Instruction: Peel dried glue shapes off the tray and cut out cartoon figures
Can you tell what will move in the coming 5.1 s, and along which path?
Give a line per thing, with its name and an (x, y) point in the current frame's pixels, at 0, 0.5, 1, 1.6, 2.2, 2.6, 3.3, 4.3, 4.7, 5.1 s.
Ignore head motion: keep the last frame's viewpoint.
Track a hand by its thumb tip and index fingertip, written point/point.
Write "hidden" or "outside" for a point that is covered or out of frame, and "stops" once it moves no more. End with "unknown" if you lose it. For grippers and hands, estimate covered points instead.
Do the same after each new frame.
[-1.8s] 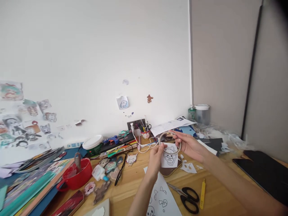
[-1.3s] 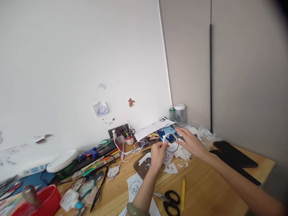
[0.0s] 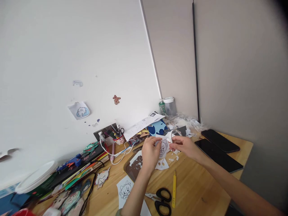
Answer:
white tape roll: (176, 139) (175, 142) (174, 138) (177, 150) (170, 146) (165, 157) (168, 153) (176, 157) (156, 146) (150, 145)
small paper piece with a cartoon figure: (163, 148) (168, 153) (167, 153) (148, 149) (146, 150) (152, 151) (159, 152) (162, 161) (146, 153) (141, 155)
left hand: (160, 142)/(163, 139) (166, 143)/(168, 143) (166, 143)/(168, 144) (145, 141)/(147, 141) (141, 149)/(147, 147) (154, 154)/(156, 151) (160, 160)/(162, 156) (169, 165)/(169, 164) (150, 155)/(148, 154) (144, 153)/(141, 151)
right hand: (169, 145)/(170, 146) (169, 150)/(174, 151) (169, 143)/(171, 143) (170, 144)/(170, 142) (167, 143)/(163, 139) (162, 152)/(157, 143) (181, 143)/(166, 142) (180, 152)/(170, 149) (216, 157)/(218, 150) (215, 164)/(222, 153)

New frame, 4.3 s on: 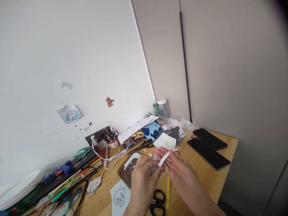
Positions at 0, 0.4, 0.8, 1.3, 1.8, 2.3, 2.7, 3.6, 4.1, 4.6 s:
white tape roll: (167, 157) (149, 147) (142, 146) (142, 146) (141, 146) (139, 146) (142, 146) (144, 148) (148, 149) (174, 168)
small paper piece with a cartoon figure: (155, 162) (139, 155) (133, 157) (132, 155) (131, 154) (129, 155) (132, 155) (135, 155) (138, 155) (159, 165)
left hand: (162, 165)/(161, 164) (142, 157)/(141, 156) (136, 155)/(134, 153) (135, 155)/(133, 152) (134, 154)/(132, 152) (132, 154)/(130, 152) (135, 155)/(133, 152) (137, 157)/(136, 154) (140, 158)/(140, 156) (163, 175)/(166, 174)
right hand: (171, 151)/(162, 149) (206, 154)/(208, 147) (206, 161)/(212, 150) (198, 155)/(203, 143) (198, 154)/(205, 143) (209, 146)/(207, 137) (206, 149)/(201, 139) (211, 143)/(206, 137) (221, 157)/(214, 154) (181, 185)/(170, 166)

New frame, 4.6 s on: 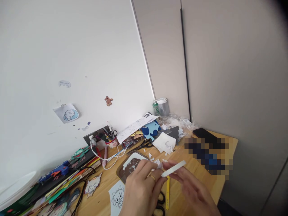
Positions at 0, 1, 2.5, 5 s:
white tape roll: (174, 169) (163, 162) (163, 163) outside
small paper piece with a cartoon figure: (158, 166) (153, 160) (153, 160) hidden
left hand: (163, 176)/(166, 175) (153, 169)/(155, 167) (153, 169)/(155, 166) unknown
right hand: (181, 187)/(170, 167) (225, 161)/(220, 152) (219, 155)/(212, 148) outside

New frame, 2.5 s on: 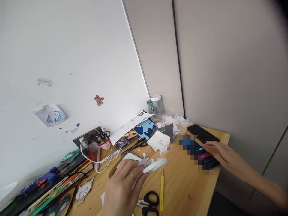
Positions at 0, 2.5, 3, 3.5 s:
white tape roll: (155, 166) outside outside outside
small paper piece with a cartoon figure: (144, 164) hidden outside outside
right hand: (212, 151)/(205, 144) outside outside outside

